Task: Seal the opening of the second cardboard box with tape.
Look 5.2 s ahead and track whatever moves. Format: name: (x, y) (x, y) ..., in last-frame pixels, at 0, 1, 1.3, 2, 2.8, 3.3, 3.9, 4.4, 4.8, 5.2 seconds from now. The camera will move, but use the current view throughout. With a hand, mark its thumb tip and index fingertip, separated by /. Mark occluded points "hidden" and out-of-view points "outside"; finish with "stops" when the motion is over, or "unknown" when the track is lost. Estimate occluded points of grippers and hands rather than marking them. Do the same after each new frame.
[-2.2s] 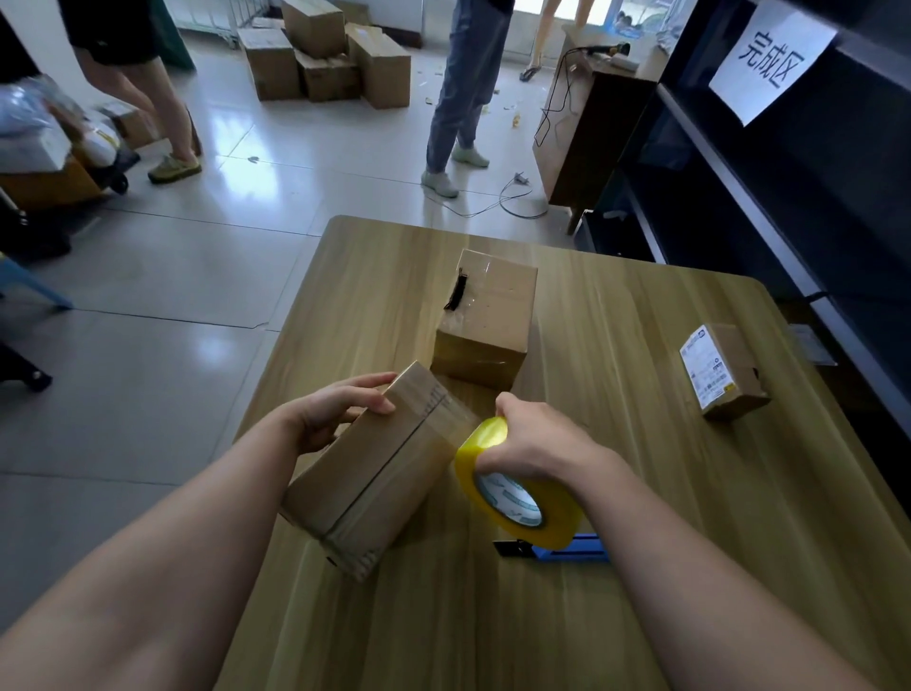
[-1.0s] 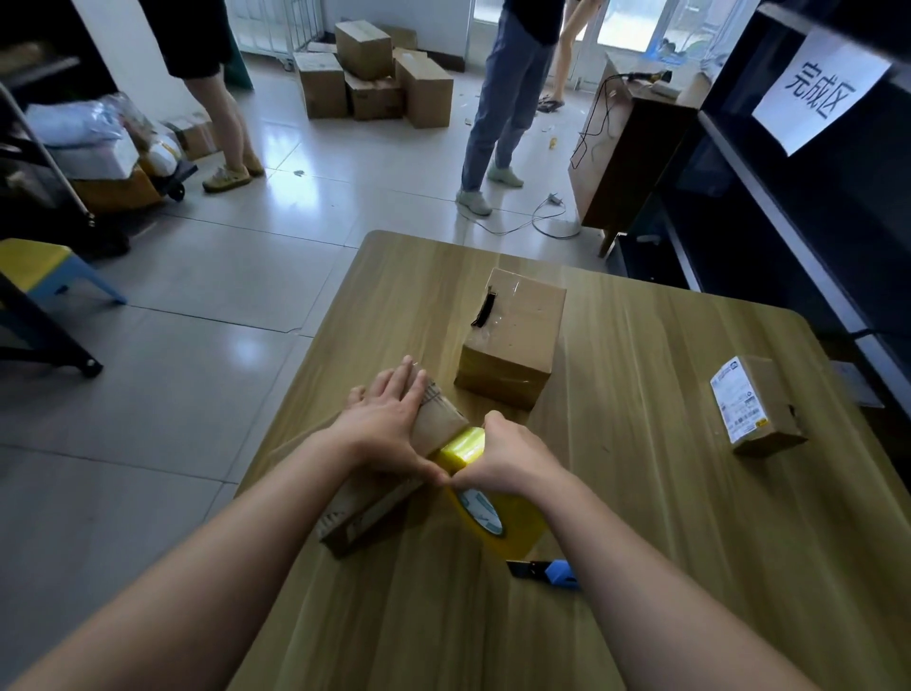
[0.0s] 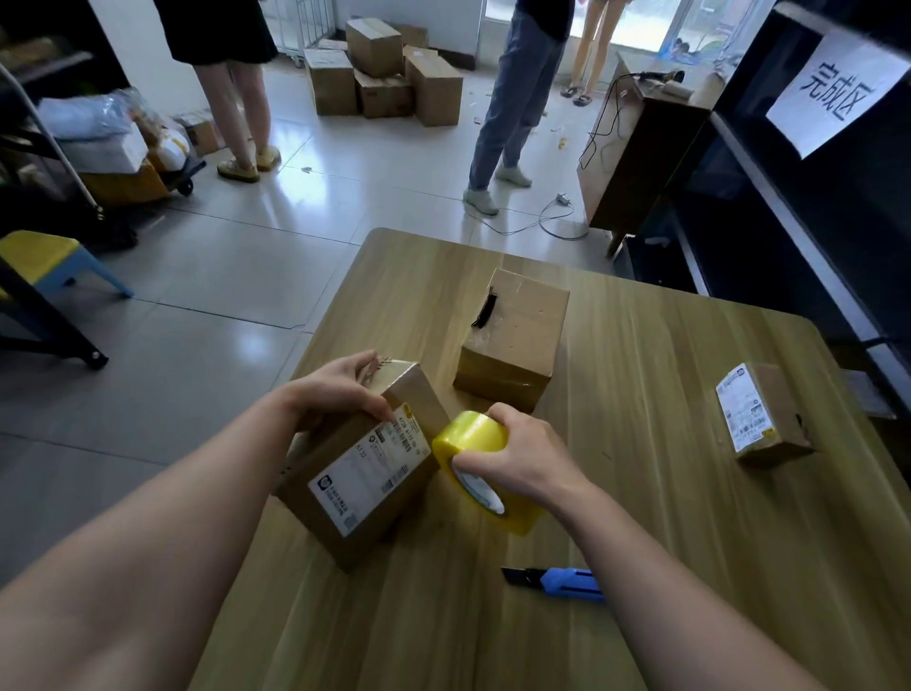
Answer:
cardboard box with white shipping label: (362, 464) (351, 451) (353, 452) (344, 447) (341, 450) (345, 457) (371, 457) (366, 460) (361, 461) (355, 458)
yellowish roll of packing tape: (485, 474) (478, 477) (502, 499) (486, 499) (475, 501) (485, 506) (482, 450) (498, 465) (508, 510) (493, 509)
left hand: (390, 422)/(382, 351) (359, 406)/(376, 354) (357, 406)/(376, 360) (347, 400)/(378, 368) (344, 393)/(355, 357) (431, 461)/(402, 359) (413, 419)/(399, 355) (388, 407)/(396, 367) (377, 416)/(404, 387) (368, 410)/(400, 388)
right hand: (450, 456)/(475, 416) (445, 448)/(471, 418) (457, 464)/(484, 440) (443, 461)/(470, 452) (424, 464)/(451, 458) (441, 488)/(470, 435) (449, 428)/(476, 386) (463, 448)/(485, 402) (463, 482)/(480, 444) (451, 481)/(473, 448)

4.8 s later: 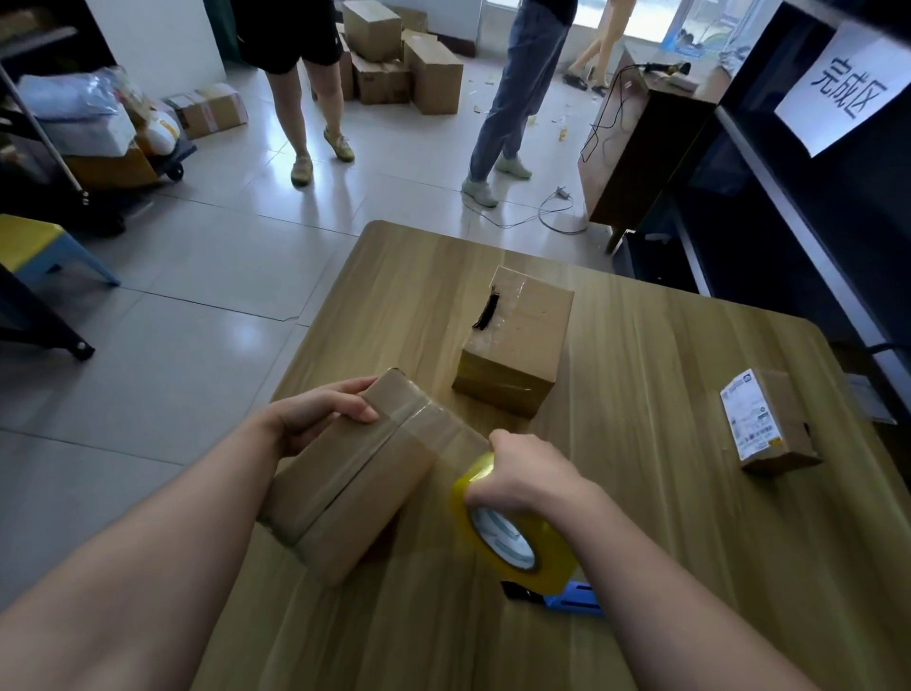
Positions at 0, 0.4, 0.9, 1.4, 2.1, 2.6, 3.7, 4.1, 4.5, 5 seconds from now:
cardboard box with white shipping label: (356, 474) (349, 467) (343, 460) (359, 462) (360, 470) (360, 475) (356, 502) stops
yellowish roll of packing tape: (511, 526) (494, 524) (479, 526) (483, 532) (465, 558) (471, 598) (458, 592) stops
blue utility knife: (567, 598) (567, 598) (567, 598) (567, 598) (567, 598) (567, 598) (567, 598) (567, 598) (562, 601) (541, 552)
left hand: (374, 428)/(403, 392) (364, 420)/(398, 393) (360, 415)/(393, 395) (394, 396)/(381, 349) (406, 465)/(401, 355) (395, 468)/(402, 359) (417, 496)/(398, 505) (441, 527)/(444, 529) (443, 528)/(444, 521) (438, 520)/(439, 517)
right hand: (463, 496)/(482, 455) (451, 495)/(474, 458) (440, 490)/(459, 461) (435, 501)/(458, 466) (419, 520)/(451, 488) (406, 537)/(456, 518) (421, 542)/(445, 529) (484, 519)/(480, 537) (543, 607)/(541, 575) (542, 570)/(545, 544)

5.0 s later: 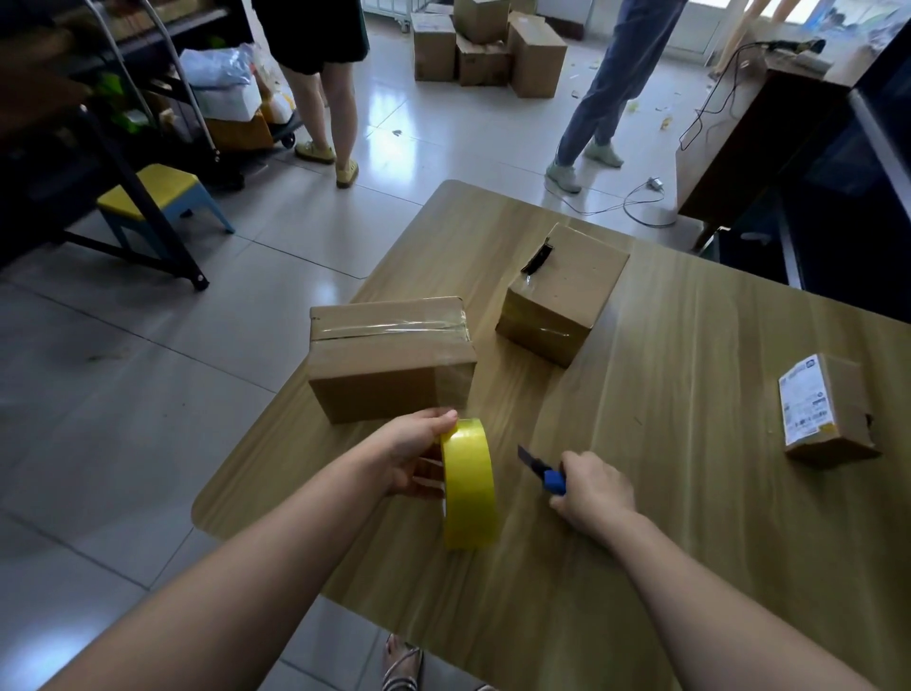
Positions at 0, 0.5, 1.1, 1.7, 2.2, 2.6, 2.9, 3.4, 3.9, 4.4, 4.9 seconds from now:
yellowish roll of packing tape: (467, 483) (468, 485) (466, 483) (458, 474) (452, 482) (448, 485) (448, 487) (445, 504) (439, 508) (438, 509) (440, 498)
blue utility knife: (552, 479) (513, 408) (522, 397) (528, 377) (546, 423) (559, 417) (502, 376) (494, 384) (530, 469) (543, 510) (526, 510)
left hand: (458, 417)/(461, 418) (452, 421)/(461, 419) (452, 417)/(455, 415) (446, 413)/(460, 405) (451, 426)/(467, 421) (446, 429)/(465, 423) (449, 430)/(465, 421) (451, 451)/(471, 448) (452, 461)/(470, 456) (454, 467)/(477, 449) (457, 453)/(475, 427)
right hand: (550, 492)/(557, 473) (479, 401)/(495, 398) (482, 391)/(492, 391) (495, 378)/(491, 375) (498, 422)/(510, 416) (517, 403)/(533, 410) (458, 375)/(471, 332) (455, 377)/(469, 343) (507, 448)/(537, 462) (490, 498)/(517, 486) (458, 421)/(463, 431)

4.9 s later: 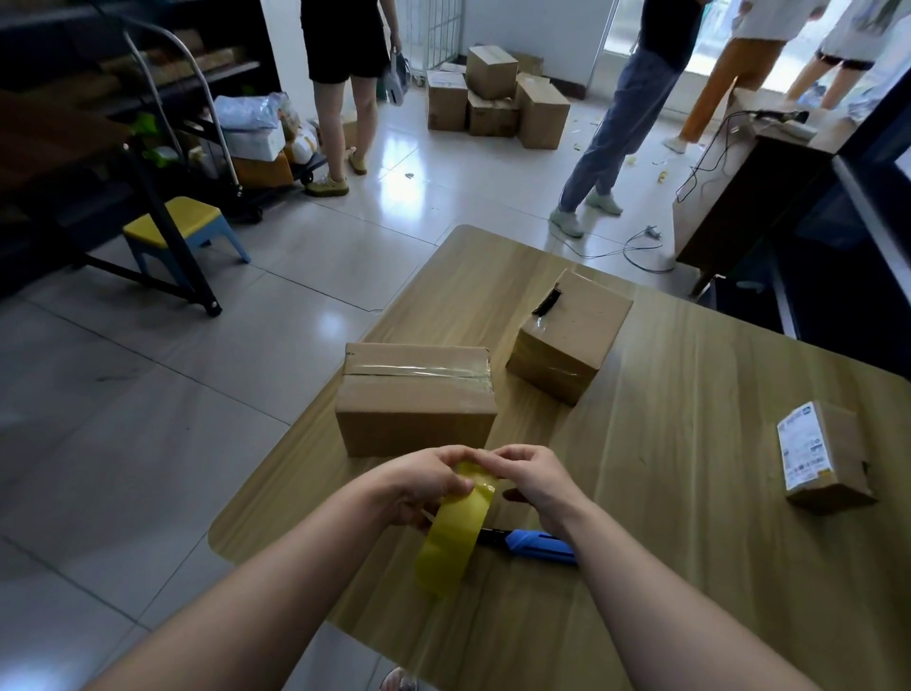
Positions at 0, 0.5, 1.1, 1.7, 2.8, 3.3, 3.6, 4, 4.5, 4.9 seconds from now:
cardboard box with white shipping label: (416, 398) (416, 398) (416, 398) (416, 398) (429, 395) (452, 389) (462, 397) (455, 402) (470, 394) (473, 386)
yellowish roll of packing tape: (455, 529) (446, 533) (440, 540) (448, 532) (414, 563) stops
left hand: (473, 485)/(490, 460) (480, 469)/(477, 447) (472, 469)/(469, 460) (446, 477)/(442, 482) (407, 366)/(388, 332) (409, 386)/(392, 358) (427, 391)/(404, 392) (410, 389)/(421, 362) (447, 384)/(445, 355) (472, 382)/(455, 346)
right hand: (474, 453)/(478, 464) (473, 465)/(483, 483) (471, 470)/(475, 487) (490, 420)/(483, 442) (499, 401)/(495, 401) (520, 428)/(519, 412) (527, 413)/(514, 425) (497, 438)/(496, 467) (499, 411)/(529, 401) (493, 372)/(518, 355)

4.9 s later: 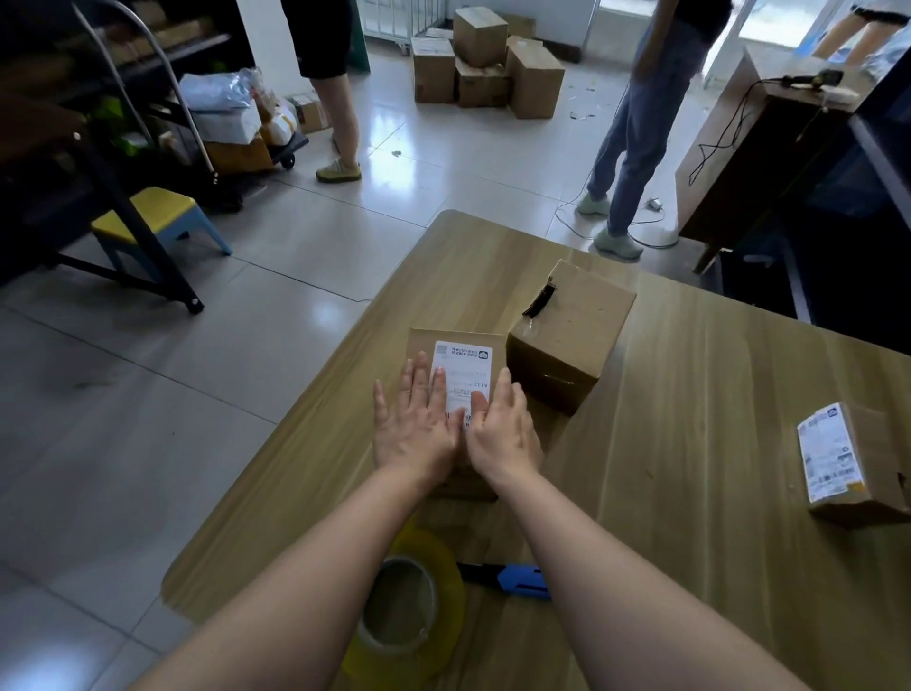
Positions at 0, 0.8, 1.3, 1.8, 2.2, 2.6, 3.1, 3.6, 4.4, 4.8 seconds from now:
cardboard box with white shipping label: (455, 406) (457, 403) (467, 388) (473, 388) (474, 433) (482, 457) (497, 437) (487, 445) (471, 456) (475, 451)
left hand: (455, 400)/(435, 358) (456, 401)/(425, 360) (416, 334)/(418, 356) (424, 384)/(417, 331) (434, 373)/(418, 379) (462, 408)/(433, 376) (483, 402)/(454, 352) (491, 346)/(477, 365) (494, 352)/(479, 367) (482, 349)/(465, 368)
right hand: (479, 389)/(508, 365) (475, 396)/(506, 365) (536, 348)/(513, 382) (581, 333)/(526, 377) (546, 353)/(521, 393) (527, 412)/(525, 420) (534, 363)/(545, 365) (502, 340)/(505, 368) (502, 342)/(505, 368) (514, 345)/(517, 377)

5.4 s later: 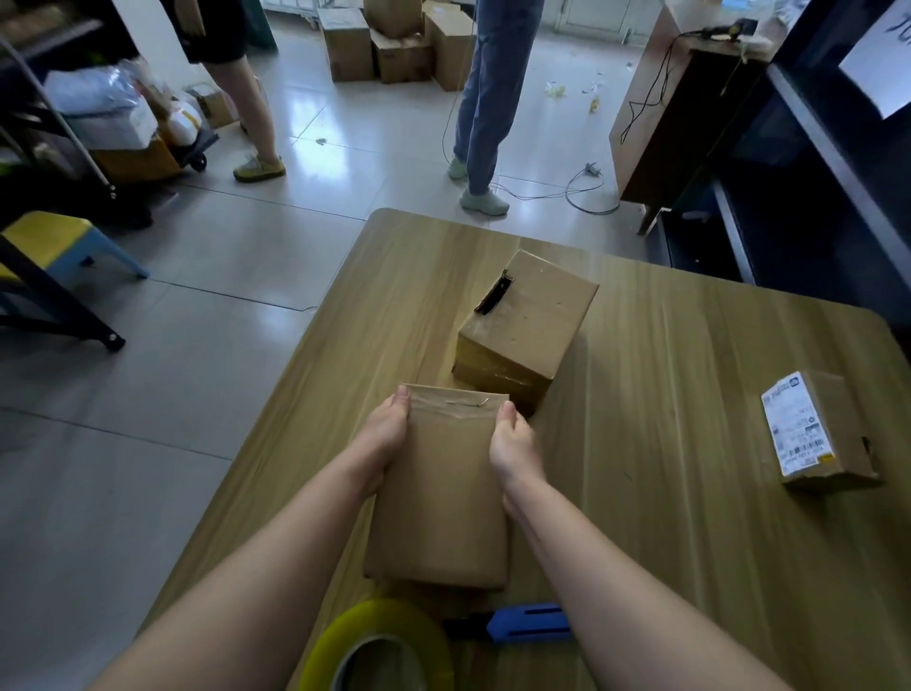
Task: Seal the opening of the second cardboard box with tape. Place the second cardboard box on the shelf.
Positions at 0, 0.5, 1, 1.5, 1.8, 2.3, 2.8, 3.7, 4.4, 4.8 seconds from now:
cardboard box with white shipping label: (443, 486) (446, 490) (453, 413) (498, 379) (562, 391) (807, 355) outside hidden hidden hidden
left hand: (403, 383)/(407, 397) (409, 383)/(416, 420) (405, 340)/(414, 324) (420, 338)/(427, 306) (461, 304)/(481, 308) (677, 355)/(691, 314) outside unknown
right hand: (511, 403)/(508, 404) (512, 385)/(498, 417) (548, 323)/(530, 356) (586, 287)/(595, 345) (647, 346)/(655, 352) outside outside unknown

